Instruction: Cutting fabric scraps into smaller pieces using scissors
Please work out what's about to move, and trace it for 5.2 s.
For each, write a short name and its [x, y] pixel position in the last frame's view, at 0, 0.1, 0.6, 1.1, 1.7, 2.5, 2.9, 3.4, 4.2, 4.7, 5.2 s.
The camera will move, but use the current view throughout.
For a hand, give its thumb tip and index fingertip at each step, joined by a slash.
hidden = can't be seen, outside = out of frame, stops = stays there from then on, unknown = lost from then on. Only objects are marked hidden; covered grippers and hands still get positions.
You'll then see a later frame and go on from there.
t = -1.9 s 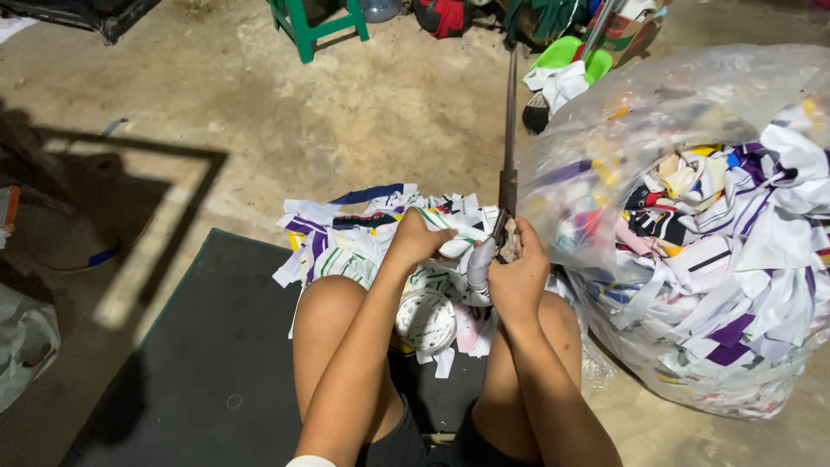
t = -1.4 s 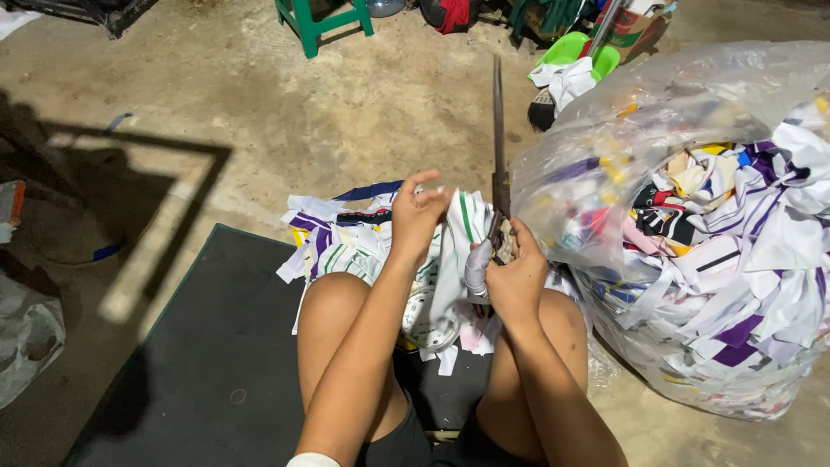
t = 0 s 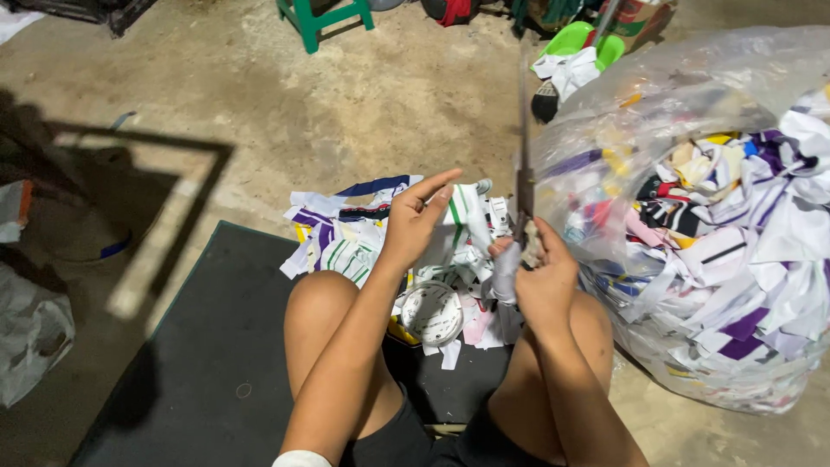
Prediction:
large scissors with cloth-wrapped handles: [525, 188] [533, 192] [494, 298] [497, 312] [499, 307] [499, 307] [496, 304] [493, 300] stops
white fabric strip with green stripes: [464, 214] [461, 216] [413, 194] [403, 186] [419, 199] [422, 205] [420, 201] [427, 206] stops
left hand: [449, 189]/[460, 168] [451, 195]/[456, 167] [427, 205]/[408, 149] [413, 198]/[390, 139] [427, 216]/[407, 145] [429, 219]/[382, 136] [433, 226]/[389, 139] [419, 196]/[414, 166] [427, 202]/[416, 152] [430, 208]/[415, 152] [429, 211]/[409, 152]
right hand: [489, 248]/[531, 216] [494, 253]/[535, 213] [503, 340]/[482, 307] [520, 370]/[504, 320] [519, 362]/[508, 314] [516, 360]/[496, 311] [515, 362]/[501, 311] [513, 356]/[496, 311] [526, 354]/[506, 305] [521, 356]/[507, 308] [518, 357]/[503, 311]

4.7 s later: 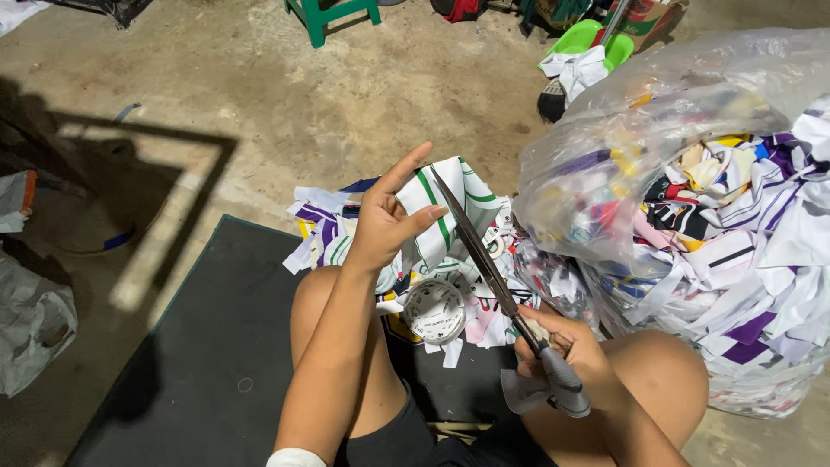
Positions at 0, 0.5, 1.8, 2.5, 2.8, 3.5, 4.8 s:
large scissors with cloth-wrapped handles: [504, 298] [507, 298] [510, 294] [508, 295] [508, 295] [508, 295] [574, 209]
white fabric strip with green stripes: [442, 205] [440, 203] [439, 203] [438, 204] [438, 204] [438, 204] [494, 239]
left hand: [442, 207]/[428, 149] [442, 210]/[422, 149] [448, 212]/[437, 161] [447, 213]/[431, 156] [447, 214]/[428, 154] [448, 218]/[430, 156] [472, 223]/[504, 197]
right hand: [530, 357]/[516, 309] [527, 358]/[512, 312] [525, 347]/[511, 318] [523, 342]/[519, 337] [520, 337]/[543, 352] [519, 352]/[527, 348] [520, 272]/[572, 228]

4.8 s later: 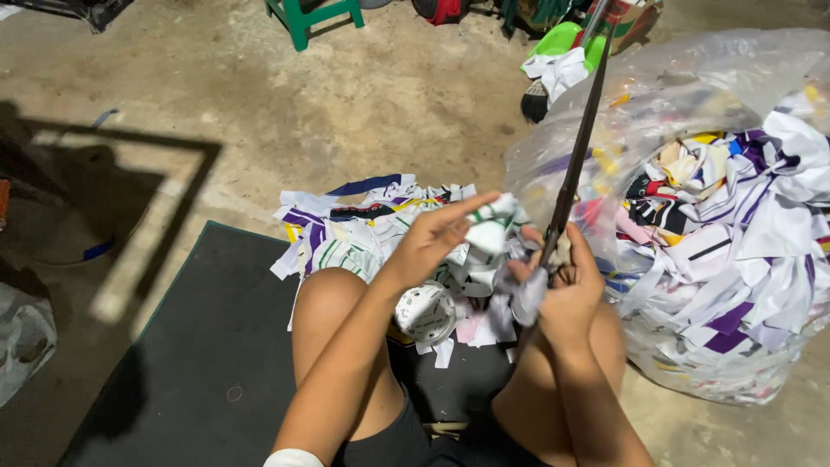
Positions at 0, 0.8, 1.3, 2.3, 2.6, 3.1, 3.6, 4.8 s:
large scissors with cloth-wrapped handles: [564, 205] [565, 175] [534, 183] [547, 184] [538, 181] [539, 183] [532, 183] [522, 297]
white fabric strip with green stripes: [486, 236] [484, 221] [464, 213] [469, 232] [474, 223] [471, 242] [462, 245] [428, 200]
left hand: [465, 220]/[496, 194] [458, 196]/[473, 186] [448, 181]/[432, 160] [467, 210]/[466, 178] [486, 237]/[487, 195] [477, 209]/[484, 203] [481, 223]/[480, 207] [440, 193]/[424, 146]
right hand: [512, 269]/[563, 224] [510, 231]/[551, 201] [491, 231]/[533, 203] [495, 230]/[548, 207] [495, 232]/[538, 209] [494, 228]/[533, 211] [490, 227]/[535, 209] [520, 325]/[503, 308]

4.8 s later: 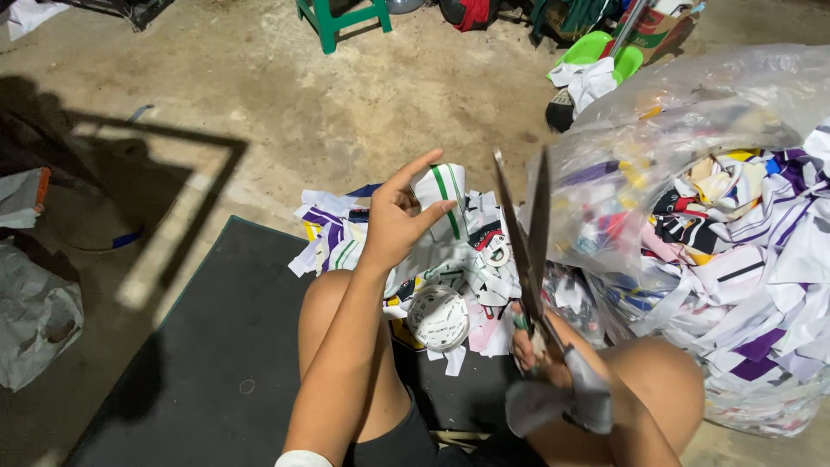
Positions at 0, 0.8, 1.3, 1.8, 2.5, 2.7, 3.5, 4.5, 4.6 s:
large scissors with cloth-wrapped handles: [534, 309] [529, 322] [531, 323] [532, 321] [521, 324] [519, 323] [519, 317] stops
white fabric strip with green stripes: [442, 208] [460, 207] [460, 211] [465, 218] [445, 231] [437, 221] [445, 212] [449, 198] [455, 203]
left hand: [454, 201]/[440, 154] [474, 218]/[456, 152] [479, 228]/[418, 132] [485, 241]/[433, 140] [438, 184]/[439, 175] [439, 185]/[436, 166] [446, 194]/[438, 165] [450, 200]/[437, 152] [465, 212]/[449, 157]
right hand: [531, 337]/[514, 319] [546, 371]/[525, 333] [547, 398]/[525, 334] [561, 356]/[512, 331] [538, 407]/[527, 331] [537, 405]/[524, 329] [531, 388]/[519, 328] [538, 388]/[521, 338] [543, 379]/[525, 334]

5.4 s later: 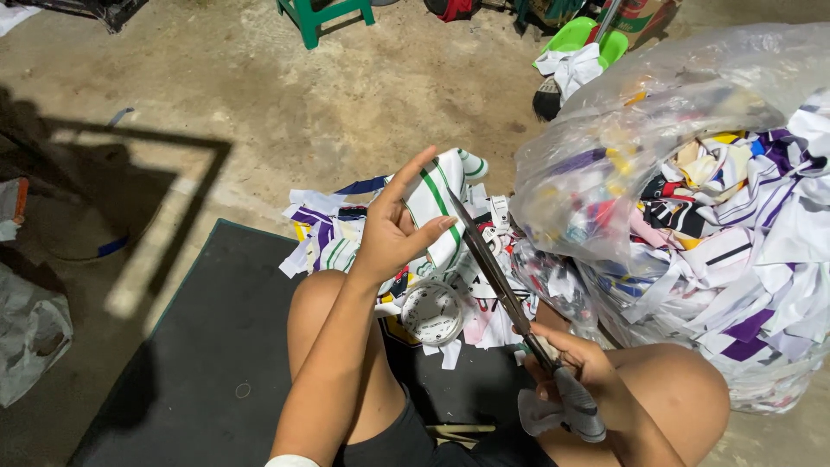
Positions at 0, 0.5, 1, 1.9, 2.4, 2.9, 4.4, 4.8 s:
right hand: [534, 369]/[520, 326] [534, 371]/[519, 323] [534, 373]/[524, 322] [531, 374]/[520, 327] [532, 373]/[516, 334] [527, 378]/[519, 347] [521, 357]/[531, 363] [519, 354]/[526, 361]

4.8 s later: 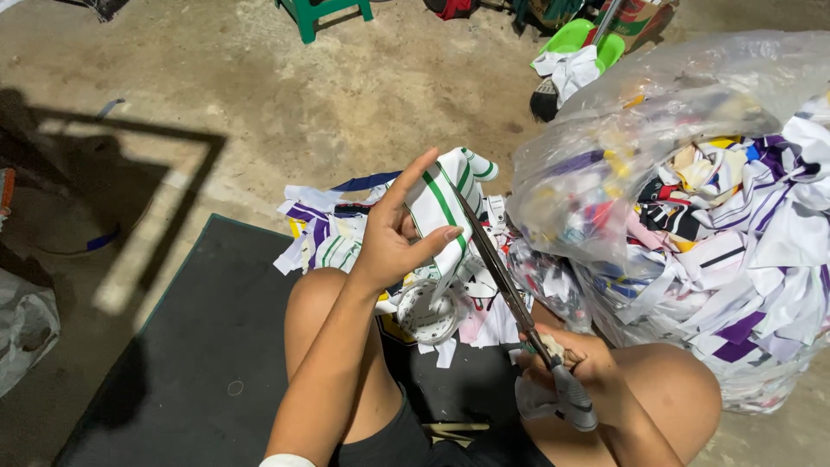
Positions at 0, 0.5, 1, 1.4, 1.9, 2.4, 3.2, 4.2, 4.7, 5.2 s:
large scissors with cloth-wrapped handles: [517, 306] [516, 306] [517, 316] [548, 261] [528, 193] [555, 187] [591, 182] [569, 191] [548, 196] [559, 200]
white fabric strip with green stripes: [442, 205] [441, 206] [433, 198] [449, 234] [481, 228] [482, 240] [498, 272] [486, 244] [446, 219] [486, 246]
left hand: [459, 228]/[436, 155] [457, 228]/[433, 154] [446, 217]/[416, 143] [440, 194]/[446, 163] [482, 216]/[491, 182] [481, 216]/[462, 205] [497, 234]/[495, 233] [475, 217]/[471, 226] [450, 200]/[439, 195] [509, 279]/[490, 224]
right hand: [520, 356]/[526, 362] [529, 358]/[530, 359] [542, 408]/[522, 341] [530, 331]/[542, 284] [497, 249]/[536, 218] [520, 234]/[556, 214] [551, 228]/[592, 211] [538, 236]/[574, 219] [508, 248]/[550, 228] [517, 252]/[567, 225]

